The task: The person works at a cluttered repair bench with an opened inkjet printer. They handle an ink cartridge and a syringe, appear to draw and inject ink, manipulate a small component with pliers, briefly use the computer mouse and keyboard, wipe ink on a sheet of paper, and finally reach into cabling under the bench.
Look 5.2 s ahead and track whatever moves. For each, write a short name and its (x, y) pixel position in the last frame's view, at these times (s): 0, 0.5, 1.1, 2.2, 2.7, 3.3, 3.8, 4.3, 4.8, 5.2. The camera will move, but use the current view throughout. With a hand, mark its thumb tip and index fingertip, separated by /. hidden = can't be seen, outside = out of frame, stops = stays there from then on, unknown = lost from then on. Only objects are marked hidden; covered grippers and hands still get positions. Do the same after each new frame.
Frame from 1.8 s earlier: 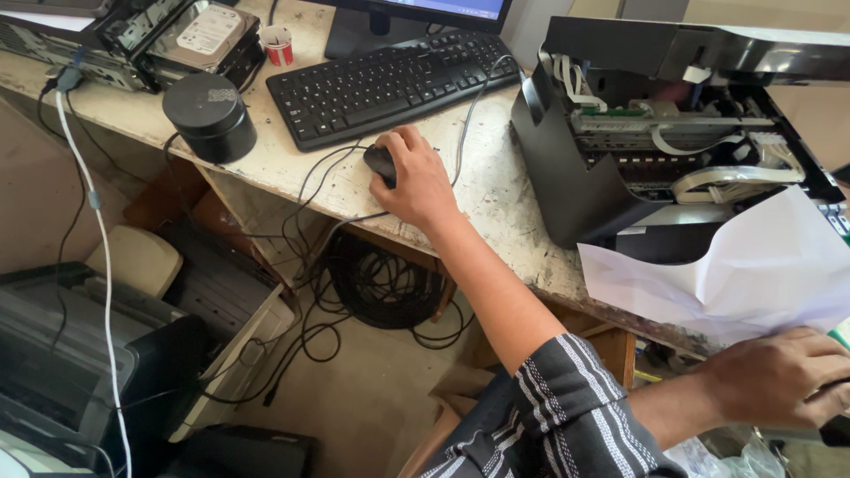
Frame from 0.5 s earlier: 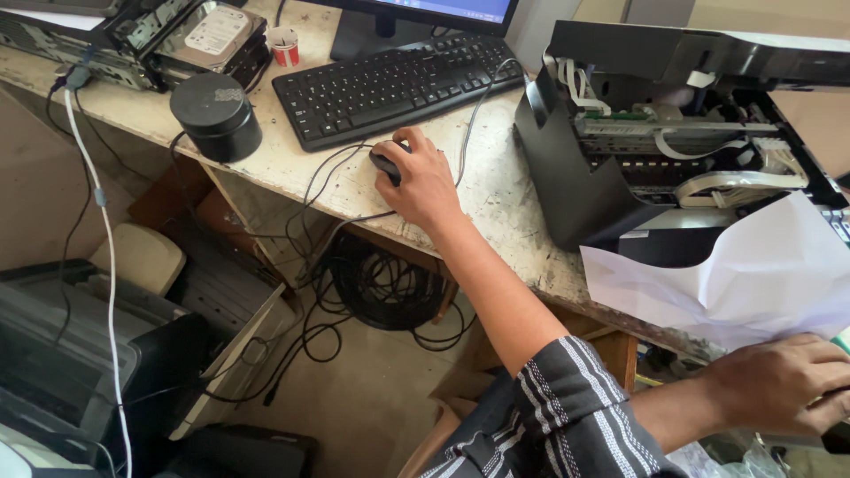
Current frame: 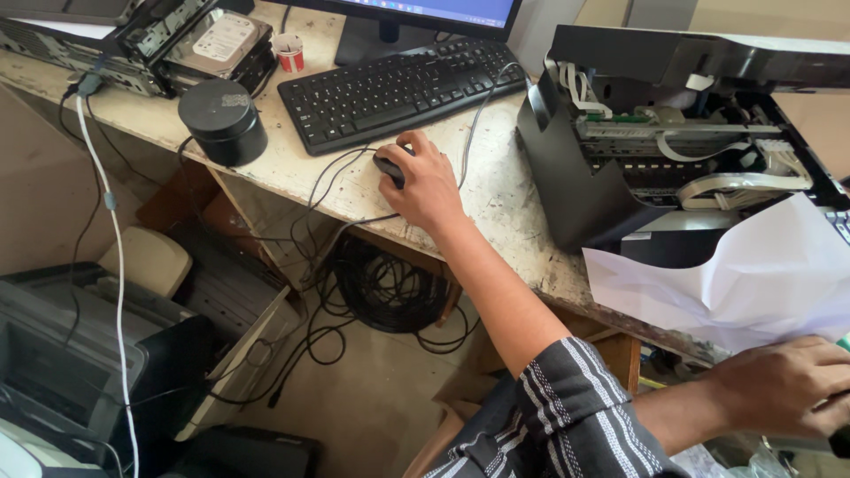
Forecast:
left hand: outside outside outside outside/(849, 394) outside/(838, 392) outside/(843, 393) outside/(839, 393) outside/(836, 391) outside/(836, 392) outside

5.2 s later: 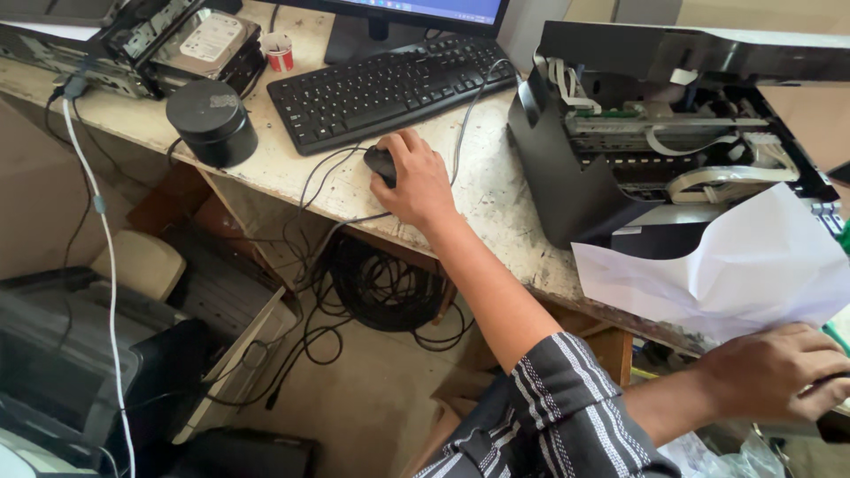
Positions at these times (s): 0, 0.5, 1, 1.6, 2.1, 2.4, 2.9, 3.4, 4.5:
right hand: (375, 178)/(380, 147) (374, 181)/(373, 147) (376, 180)/(369, 154) (374, 182)/(366, 158) (369, 185)/(360, 159) stops

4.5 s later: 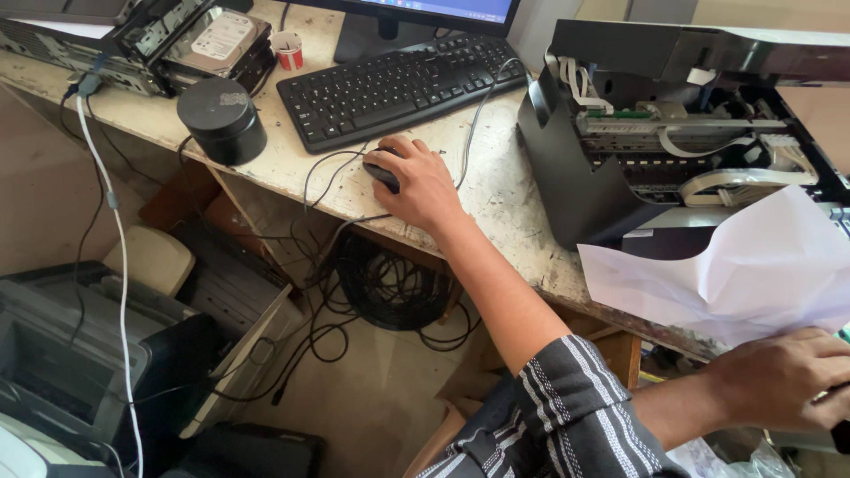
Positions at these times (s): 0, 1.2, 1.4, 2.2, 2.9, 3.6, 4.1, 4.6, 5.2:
black wired computer mouse: (384, 171) (390, 165) (390, 165) (401, 166) (518, 213) hidden hidden hidden hidden
crumpled white sheet of paper: (742, 271) (742, 271) (742, 271) (742, 271) (742, 271) (742, 271) (837, 294) outside outside
plastic syringe with black ink: hidden hidden hidden hidden outside outside (845, 358) (832, 359) (835, 382)
left hand: outside outside/(844, 390) outside/(847, 388) outside (849, 391)/outside outside (845, 354)/(829, 358) (839, 354)/(828, 353) (835, 377)/(808, 387)
right hand: (377, 187)/(366, 160) (387, 183)/(376, 156) (386, 183)/(376, 156) (383, 166)/(400, 124) (771, 404)/(779, 376) outside outside outside outside

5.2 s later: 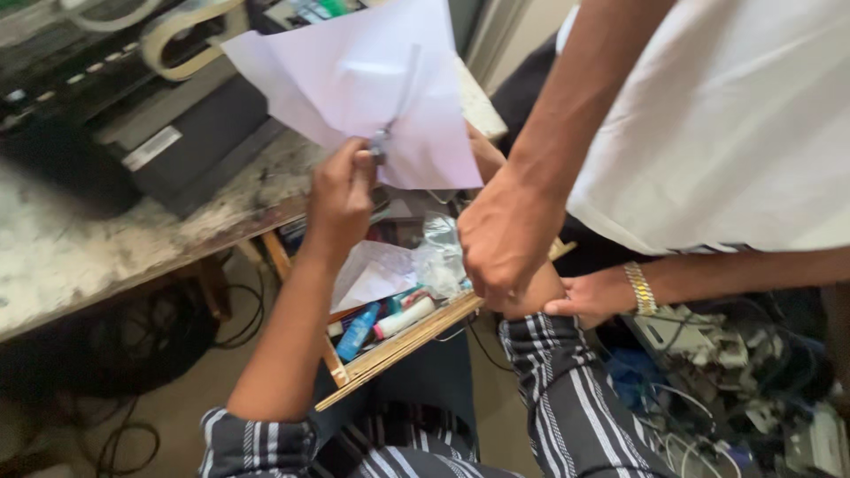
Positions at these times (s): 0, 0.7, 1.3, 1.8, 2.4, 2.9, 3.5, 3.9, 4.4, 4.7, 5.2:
crumpled white sheet of paper: (372, 88) (382, 112) (373, 111) (390, 110) (385, 102) (390, 104) (399, 67) (387, 93) (418, 77) (537, 46) outside
plastic syringe with black ink: (376, 149) (377, 156) (385, 160) (380, 159) (381, 157) (381, 159) (359, 152) (361, 171) (353, 164) (386, 156) (388, 149)
thin ink-stained tube: (408, 85) (404, 95) (413, 97) (420, 97) (421, 95) (431, 91) (426, 77) (385, 125) hidden hidden hidden
left hand: (367, 147)/(373, 165) (370, 153)/(376, 169) (384, 164)/(381, 165) (381, 161)/(374, 168) (381, 154)/(381, 167) (381, 155)/(385, 168) (349, 144)/(366, 169) (342, 163)/(376, 178) (333, 158)/(374, 164) (368, 158)/(393, 170) (376, 154)/(395, 166)
right hand: (618, 191)/(596, 125) (574, 189)/(578, 121) (424, 146)/(426, 108) (426, 138)/(441, 94) (431, 131)/(441, 89) (467, 103)/(441, 90) (429, 114)/(432, 104) (408, 141)/(405, 138) (429, 130)/(433, 118) (509, 72)/(526, 44) outside

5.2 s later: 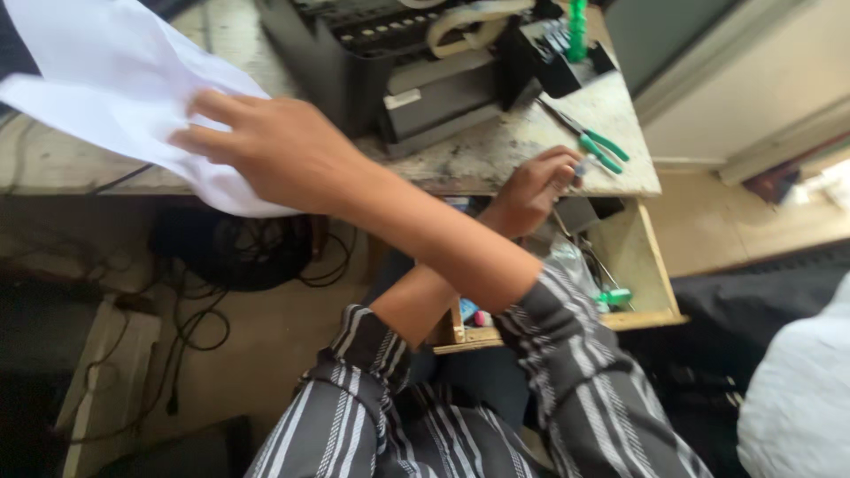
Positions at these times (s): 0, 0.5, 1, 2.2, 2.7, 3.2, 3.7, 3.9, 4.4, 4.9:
crumpled white sheet of paper: (133, 86) (187, 57) stops
plastic syringe with black ink: (579, 170) (570, 165) (571, 160) (538, 149) (545, 146) (530, 157) (515, 174) (518, 159) (514, 162) (522, 169)
left hand: (572, 170)/(573, 187) (562, 162)/(567, 181) (562, 158)/(566, 175) (538, 144)/(537, 146) (546, 141)/(552, 149) (380, 148)/(377, 145) (519, 153)/(519, 158) (534, 166)/(532, 172) (521, 167)/(524, 170) (530, 175)/(530, 179)
right hand: (216, 145)/(153, 130) (641, 116)/(647, 110) (570, 172)/(567, 171) (507, 218)/(514, 210) (523, 175)/(532, 181) (516, 174)/(516, 177) (504, 199)/(503, 201) (504, 196)/(516, 202) (569, 149)/(560, 143) (581, 136)/(581, 132)

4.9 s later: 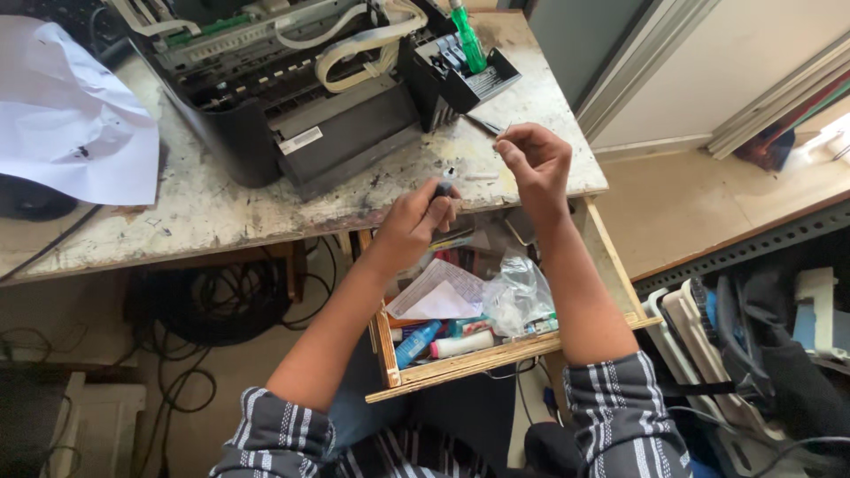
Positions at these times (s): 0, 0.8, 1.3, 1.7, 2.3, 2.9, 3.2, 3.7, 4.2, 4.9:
plastic syringe with black ink: (442, 191) (450, 194) (450, 195) (450, 197) (453, 204) (441, 190) (451, 144) (540, 94) (543, 111) outside
syringe needle with green hub: (495, 143) (468, 170) (462, 172) (463, 173) (467, 181) (457, 162) (438, 96) (478, 65) (480, 73) (463, 28)
left hand: (449, 196)/(455, 199) (456, 202)/(459, 204) (453, 202)/(453, 209) (453, 203)/(451, 214) (455, 210)/(450, 227) (452, 196)/(452, 193) (463, 150)/(465, 147) (541, 93)/(546, 87) (540, 108)/(541, 114) (551, 213)/(559, 197)
right hand: (500, 146)/(499, 142) (471, 168)/(473, 163) (465, 166)/(467, 168) (469, 167)/(466, 170) (469, 179)/(465, 179) (479, 156)/(473, 155) (481, 197)/(485, 173) (569, 141)/(575, 95) (555, 130)/(566, 103) outside

